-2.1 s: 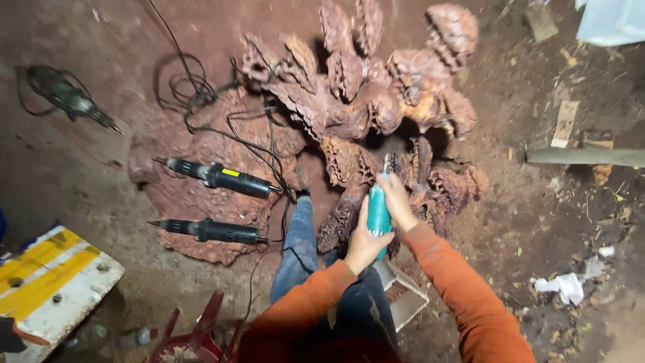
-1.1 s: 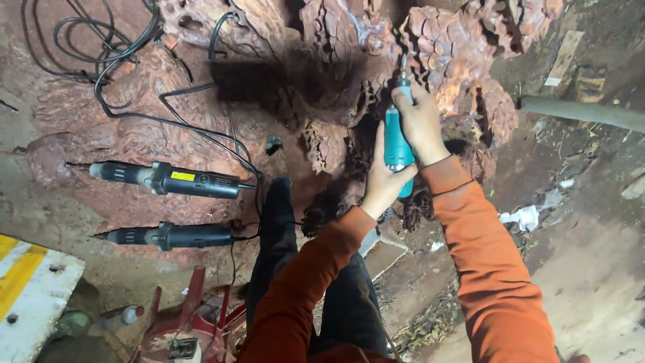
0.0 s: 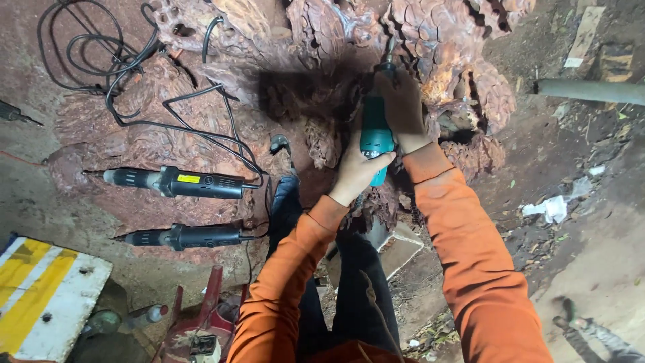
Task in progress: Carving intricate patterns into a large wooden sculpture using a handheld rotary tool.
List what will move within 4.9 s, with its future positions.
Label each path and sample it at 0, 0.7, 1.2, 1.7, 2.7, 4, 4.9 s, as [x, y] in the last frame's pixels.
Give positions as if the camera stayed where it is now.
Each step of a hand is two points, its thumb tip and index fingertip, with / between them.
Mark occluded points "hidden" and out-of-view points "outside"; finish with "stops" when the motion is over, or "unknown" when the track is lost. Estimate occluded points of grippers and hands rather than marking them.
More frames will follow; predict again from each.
teal rotary tool: [378, 123] [391, 126] [391, 126] [388, 124] [367, 165] [356, 229] [369, 218]
left hand: [397, 154]/[383, 135] [410, 156]/[376, 119] [411, 156]/[376, 117] [416, 152]/[375, 116] [389, 191]/[340, 153] [365, 260]/[336, 210] [390, 244]/[359, 205]
right hand: [377, 76]/[383, 79] [380, 86]/[386, 74] [379, 87]/[384, 87] [378, 84]/[382, 73] [362, 119]/[366, 126] [372, 183]/[359, 183] [375, 177]/[368, 180]

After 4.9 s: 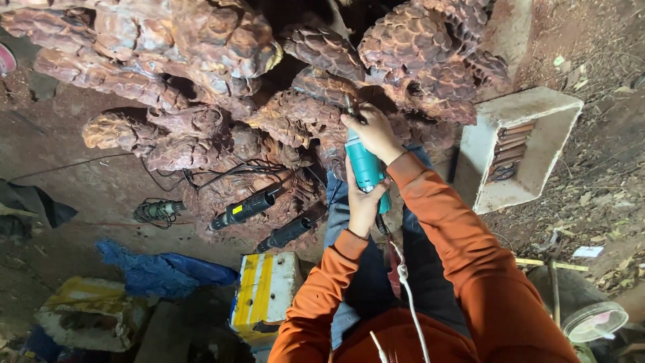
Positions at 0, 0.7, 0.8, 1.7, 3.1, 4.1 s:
teal rotary tool: [364, 162] [361, 168] [367, 167] [374, 151] [371, 141] [367, 140]
left hand: [394, 179]/[348, 154] [388, 188]/[346, 156] [392, 188]/[353, 151] [402, 173]/[355, 145] [404, 157]/[351, 137] [398, 156]/[343, 139]
right hand: [343, 119]/[352, 119] [343, 123]/[351, 123] [354, 120]/[361, 120] [355, 108]/[364, 108] [340, 98]/[358, 109] [334, 95]/[346, 98]

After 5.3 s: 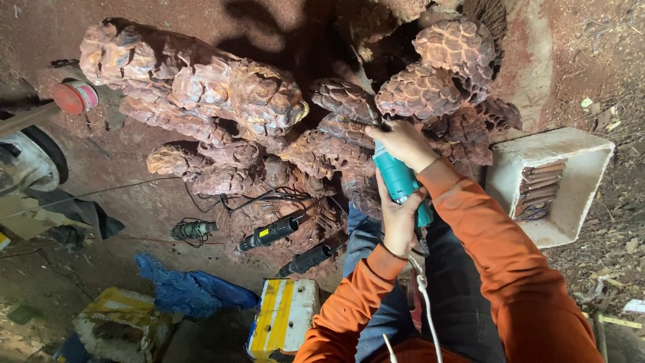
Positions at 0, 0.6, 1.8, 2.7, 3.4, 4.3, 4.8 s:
teal rotary tool: [395, 172] [393, 174] [373, 185] [380, 190] [382, 181] [355, 189] [344, 186]
left hand: [423, 187]/[375, 169] [423, 189]/[374, 171] [397, 198]/[356, 178] [407, 206]/[363, 186] [409, 191]/[363, 174] [376, 210]/[339, 182] [358, 211]/[329, 173]
right hand: [364, 131]/[378, 141] [361, 131]/[374, 142] [349, 138]/[357, 156] [350, 146]/[362, 158] [350, 137]/[364, 137] [340, 144]/[346, 153] [337, 137]/[344, 156]

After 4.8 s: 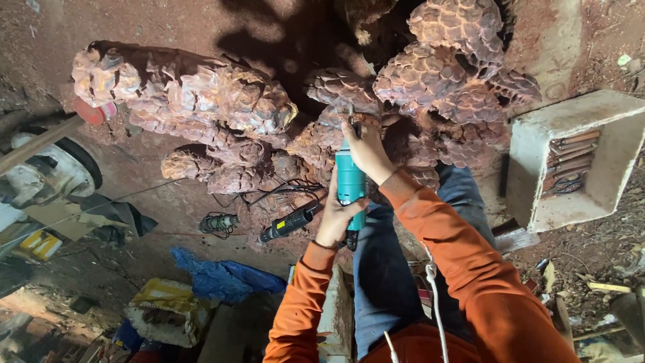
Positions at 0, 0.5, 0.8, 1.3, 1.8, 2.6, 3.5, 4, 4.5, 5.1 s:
teal rotary tool: [351, 176] [334, 178] [364, 182] [378, 174] [380, 171] [379, 172] stops
left hand: [368, 201]/[335, 163] [355, 205]/[321, 167] [386, 202]/[347, 173] [400, 193]/[360, 169] [402, 188]/[361, 165] [405, 186]/[360, 165] [406, 186]/[354, 174] [409, 188]/[361, 171] [410, 188]/[364, 173] [409, 187]/[359, 172]
right hand: [340, 126]/[349, 145] [322, 127]/[332, 150] [339, 132]/[351, 148] [359, 127]/[369, 139] [361, 130]/[366, 134] [354, 128]/[362, 135] [342, 137]/[350, 145] [348, 137]/[356, 146] [351, 137]/[361, 146] [343, 134]/[358, 145]

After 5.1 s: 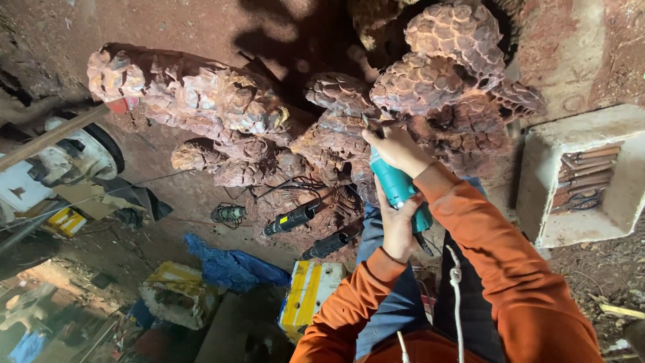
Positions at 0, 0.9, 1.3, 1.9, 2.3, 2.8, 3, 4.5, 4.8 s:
teal rotary tool: [393, 179] [394, 179] [395, 178] [400, 178] [403, 178] [405, 177] [404, 177] [359, 185] [353, 186]
left hand: [425, 192]/[375, 174] [422, 191]/[376, 172] [423, 188]/[376, 173] [428, 191]/[381, 179] [429, 190]/[383, 180] [430, 189]/[385, 178] [428, 187]/[384, 177] [372, 212]/[345, 171] [365, 214]/[341, 170]
right hand: [361, 136]/[376, 146] [361, 135]/[376, 147] [361, 134]/[375, 149] [364, 137]/[374, 148] [369, 138]/[377, 147] [369, 137]/[383, 151] [367, 137]/[382, 150] [353, 134]/[357, 145] [353, 134]/[356, 146]

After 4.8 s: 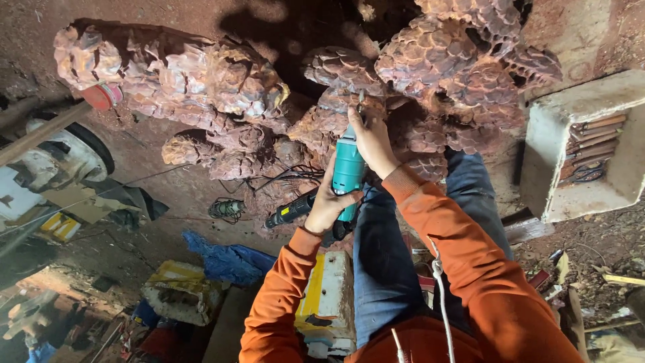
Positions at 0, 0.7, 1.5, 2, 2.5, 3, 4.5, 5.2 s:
teal rotary tool: [349, 165] [352, 168] [351, 160] [352, 162] [358, 166] [364, 167] [368, 164] [359, 169]
left hand: [362, 194]/[335, 150] [369, 197]/[338, 152] [370, 185]/[334, 149] [373, 186]/[336, 154] [381, 185]/[343, 156] [387, 185]/[347, 159] [392, 184]/[352, 158] [378, 193]/[342, 158]
right hand: [348, 110]/[350, 124] [341, 114]/[349, 130] [341, 103]/[348, 125] [340, 103]/[353, 130] [340, 112]/[352, 137] stops

